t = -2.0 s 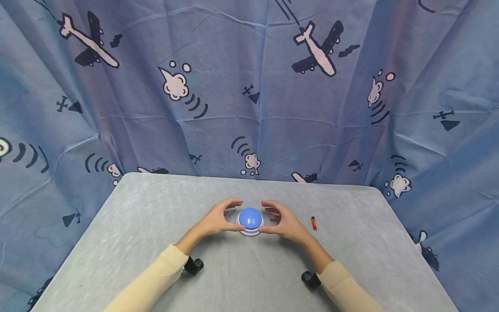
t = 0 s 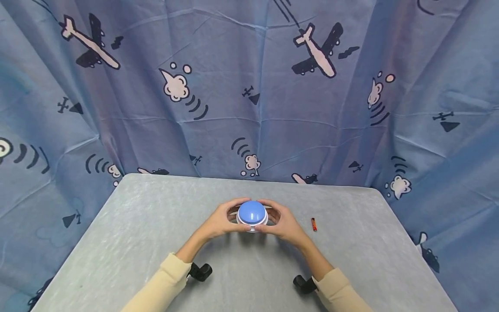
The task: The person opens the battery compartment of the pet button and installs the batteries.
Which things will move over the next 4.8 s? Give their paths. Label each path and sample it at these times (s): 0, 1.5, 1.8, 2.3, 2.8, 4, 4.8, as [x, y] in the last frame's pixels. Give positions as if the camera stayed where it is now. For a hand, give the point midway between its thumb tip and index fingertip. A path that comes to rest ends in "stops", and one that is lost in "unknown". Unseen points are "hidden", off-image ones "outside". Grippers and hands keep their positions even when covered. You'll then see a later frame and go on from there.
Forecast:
blue and white pet button: [252, 215] [253, 216] [253, 215] [252, 215] [252, 217] [251, 223] [250, 225]
left hand: [259, 212] [261, 211] [262, 212] [265, 212] [264, 214] [257, 220] [255, 224]
right hand: [264, 214] [264, 215] [263, 215] [264, 215] [264, 216] [262, 222] [261, 224]

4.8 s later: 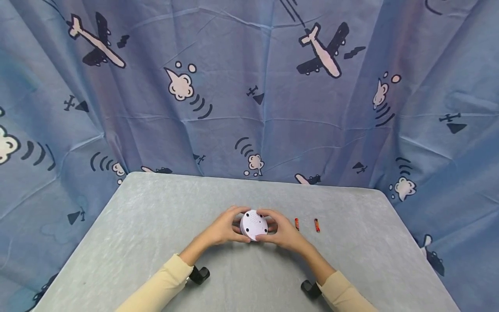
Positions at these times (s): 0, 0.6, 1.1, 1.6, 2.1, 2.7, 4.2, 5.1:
white battery cover: [254, 232] [257, 230] [256, 229] [256, 229] [256, 226] [255, 224] [268, 221] [298, 240]
right hand: [264, 224] [265, 222] [265, 222] [264, 222] [266, 220] [266, 225] [281, 221] [311, 241]

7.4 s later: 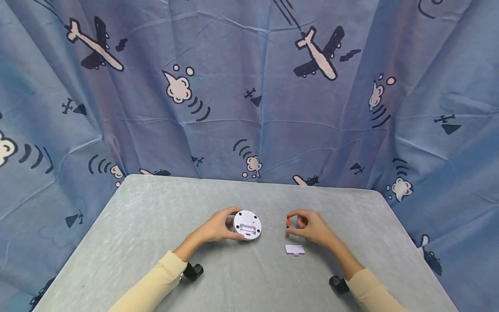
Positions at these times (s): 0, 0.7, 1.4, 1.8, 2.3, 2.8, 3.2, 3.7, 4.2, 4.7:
orange and black battery: [288, 222] [268, 223] [261, 222] [257, 224] [252, 228] stops
right hand: [294, 224] [275, 225] [268, 224] [264, 225] [259, 229] [261, 230] [263, 232] stops

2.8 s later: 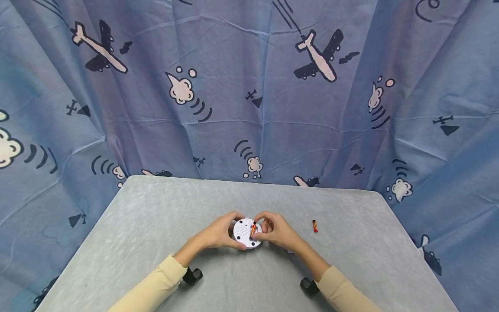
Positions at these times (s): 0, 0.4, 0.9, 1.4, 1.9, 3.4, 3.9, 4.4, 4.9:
right hand: [261, 230] [264, 231] [264, 233] [264, 234] [262, 234] [264, 233] [285, 226] [303, 223] [317, 221]

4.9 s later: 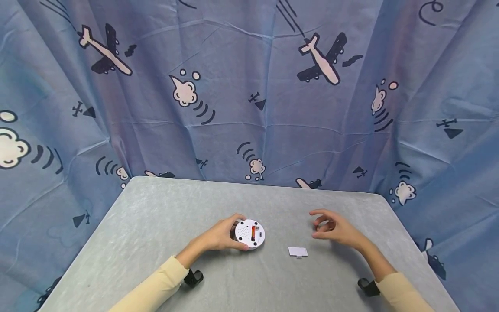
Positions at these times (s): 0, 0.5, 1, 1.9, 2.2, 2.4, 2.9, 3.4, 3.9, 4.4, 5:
orange and black battery: [317, 228] [317, 228] [318, 229] [308, 228] [297, 227] [288, 227] [269, 229] [262, 234] stops
right hand: [319, 224] [326, 225] [324, 229] [315, 227] [304, 227] [296, 226] [278, 229] [269, 237] [268, 234] stops

